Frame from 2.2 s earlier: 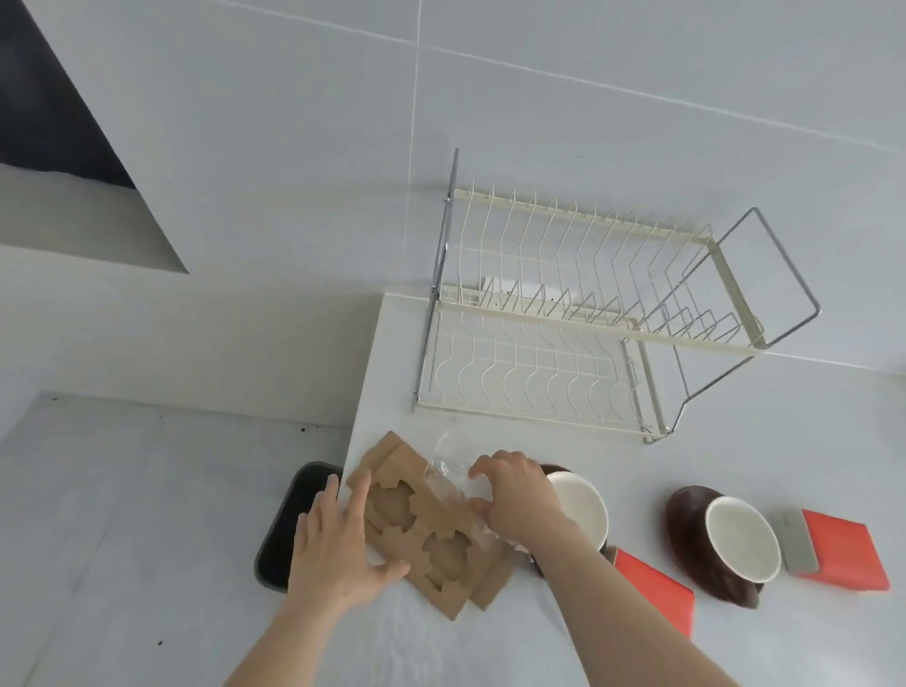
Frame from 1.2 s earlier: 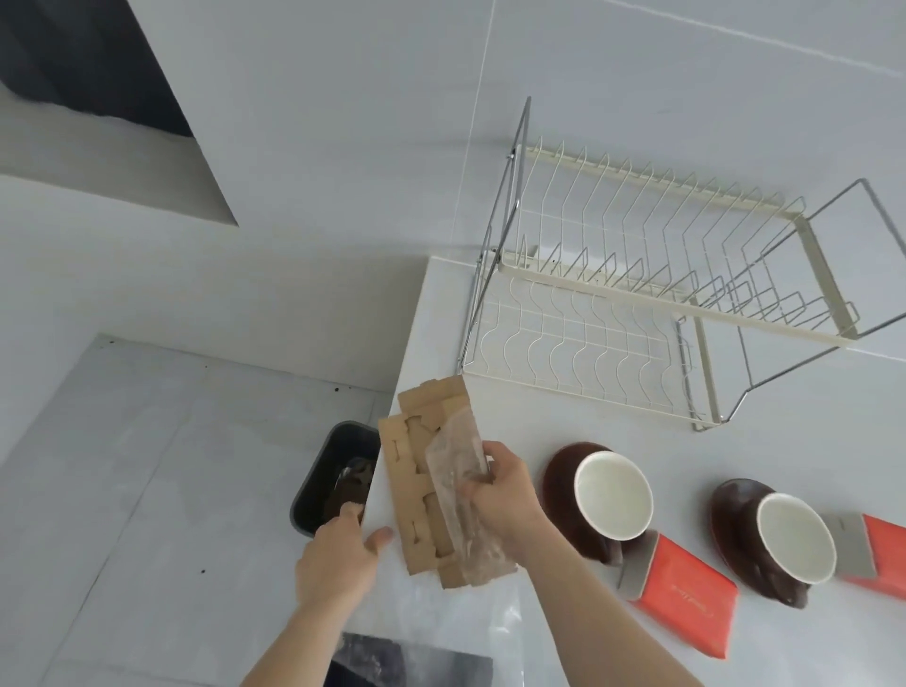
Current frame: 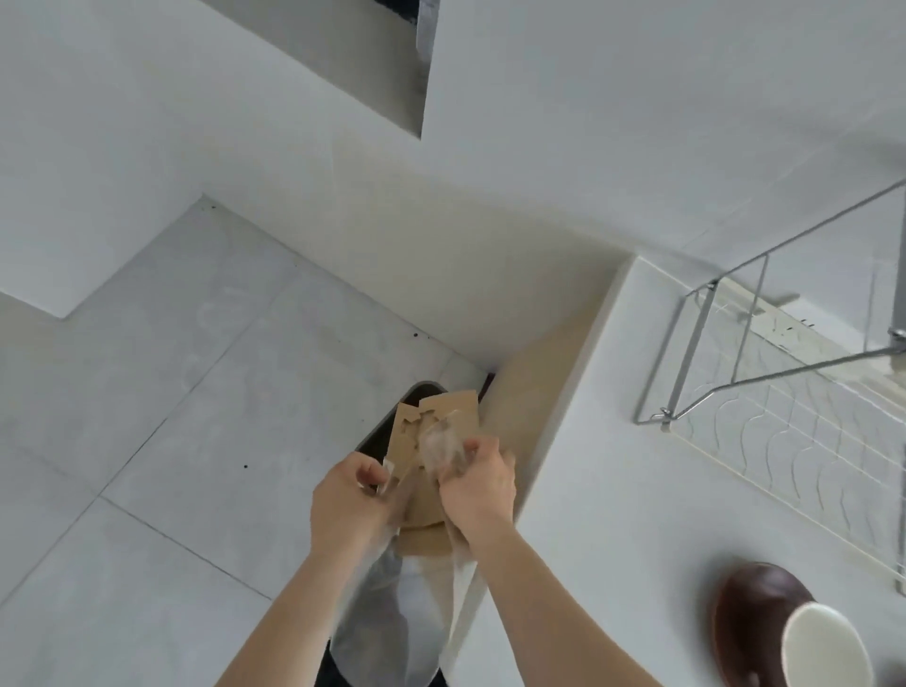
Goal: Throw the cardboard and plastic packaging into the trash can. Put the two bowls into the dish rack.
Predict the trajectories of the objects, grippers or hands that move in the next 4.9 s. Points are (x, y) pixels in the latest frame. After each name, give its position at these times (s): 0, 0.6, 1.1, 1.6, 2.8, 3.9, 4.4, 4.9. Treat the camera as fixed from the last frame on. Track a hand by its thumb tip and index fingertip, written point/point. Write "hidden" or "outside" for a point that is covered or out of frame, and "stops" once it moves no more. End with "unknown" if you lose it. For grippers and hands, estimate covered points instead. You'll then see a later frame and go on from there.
brown cardboard and clear plastic packaging: (429, 467) (405, 462) (404, 439) (404, 439) hidden hidden hidden hidden
brown and white cup with saucer: (796, 637) (796, 637) (796, 637) (796, 637) (796, 637) (828, 657) outside (818, 429)
left hand: (411, 472)/(387, 485) (385, 470)/(406, 479) (381, 452)/(376, 446) (388, 432)/(378, 409) (820, 614)/(783, 530) outside/(828, 642) outside (846, 407)/(789, 382)
right hand: (449, 466)/(468, 442) (403, 462)/(420, 447) (416, 440)/(423, 422) (417, 439)/(433, 408) (883, 677)/outside outside/(871, 677) outside (873, 442)/(870, 469)

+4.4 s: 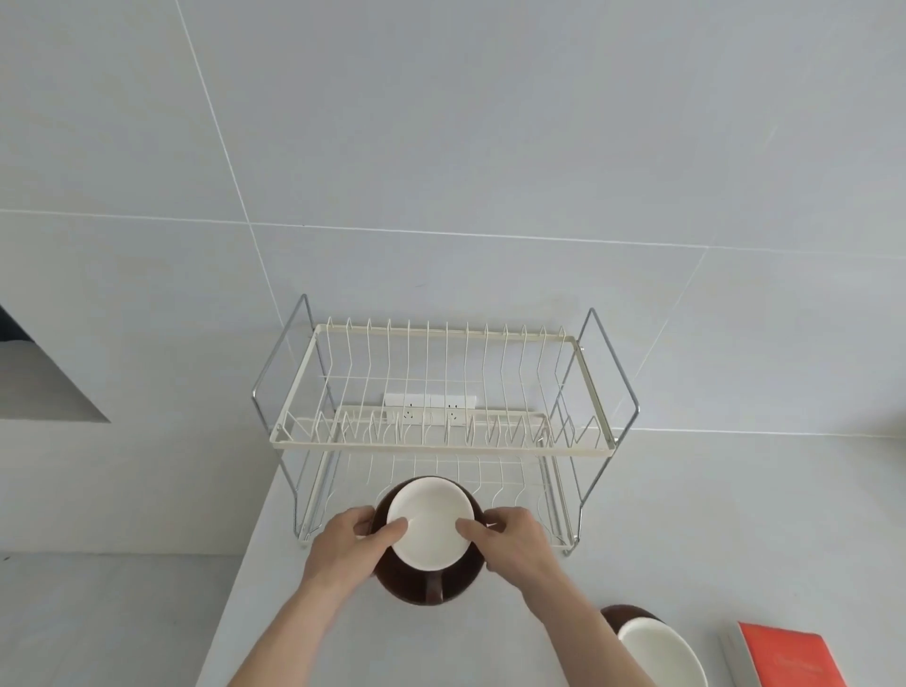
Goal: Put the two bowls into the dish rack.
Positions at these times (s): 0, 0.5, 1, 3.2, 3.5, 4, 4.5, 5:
brown and white cup with saucer: (430, 537) (399, 482) (394, 443) (390, 433) stops
brown and white cup with saucer: (654, 652) (654, 652) (654, 652) (654, 652) (654, 652) (654, 652) (635, 679) (632, 681)
left hand: (407, 526)/(393, 518) (376, 459)/(366, 458) (377, 422)/(365, 428) (401, 435)/(371, 429) (445, 496)/(412, 443) (561, 590)/(529, 526) (639, 665)/(575, 603) (633, 675)/(600, 653)
right hand: (462, 526)/(469, 534) (418, 468)/(438, 485) (416, 434)/(437, 452) (430, 457)/(468, 416) (470, 505)/(510, 459) (604, 595)/(651, 558) (670, 662)/(707, 670) outside

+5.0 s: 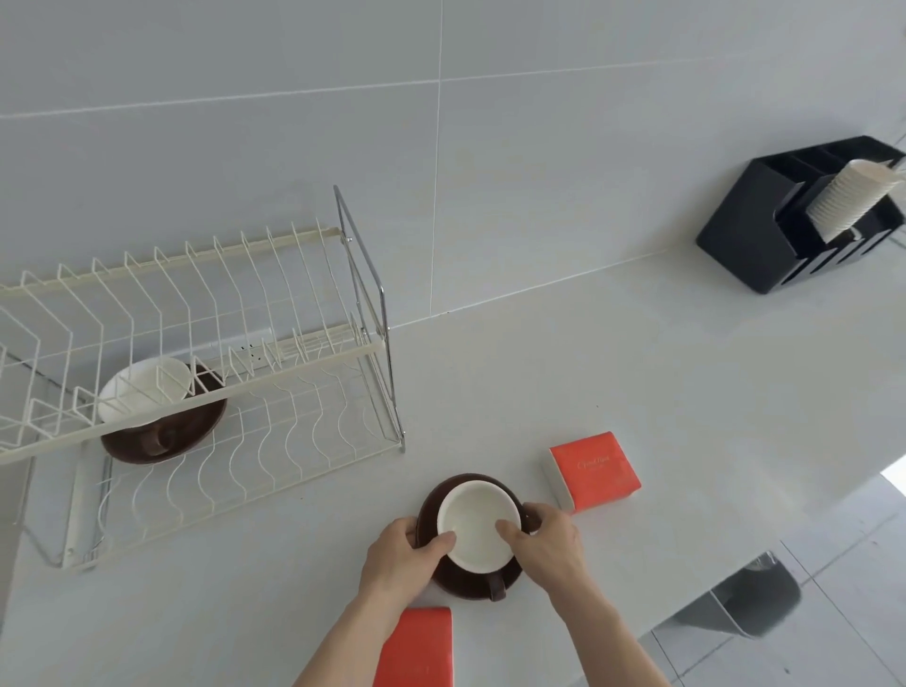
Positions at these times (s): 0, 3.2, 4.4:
brown and white cup with saucer: (476, 533) (292, 365) (292, 367)
left hand: (456, 537)/(436, 527) (262, 363)/(227, 338) (240, 363)/(192, 319)
right hand: (502, 525)/(510, 527) (302, 350)/(327, 324) (291, 350)/(320, 327)

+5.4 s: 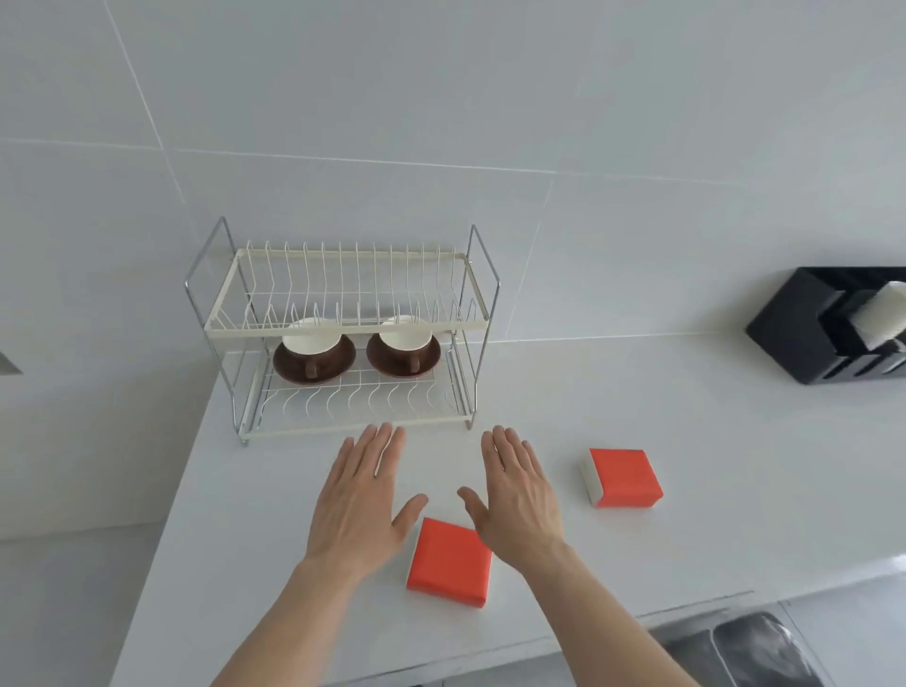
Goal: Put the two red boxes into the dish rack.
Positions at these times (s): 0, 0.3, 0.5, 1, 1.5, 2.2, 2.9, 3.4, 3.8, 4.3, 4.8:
red and white box: (452, 561) (452, 561) (452, 561) (456, 558) (484, 492) (424, 264) (306, 248) (315, 287) stops
red and white box: (621, 477) (621, 477) (621, 477) (615, 482) (598, 483) (553, 289) (420, 268) (413, 302) stops
left hand: (423, 488)/(398, 424) (458, 557)/(438, 477) (480, 584)/(468, 497) (487, 582)/(487, 507) (516, 516)/(501, 448) (458, 300)/(441, 217) (323, 273)/(317, 206) (332, 306)/(328, 244) (320, 303)/(320, 253) stops
right hand: (462, 483)/(490, 428) (520, 540)/(553, 478) (562, 547)/(594, 488) (624, 516)/(633, 457) (612, 497)/(606, 441) (561, 310)/(574, 244) (406, 271)/(408, 222) (397, 301)/(392, 255) (390, 301)/(388, 261) stops

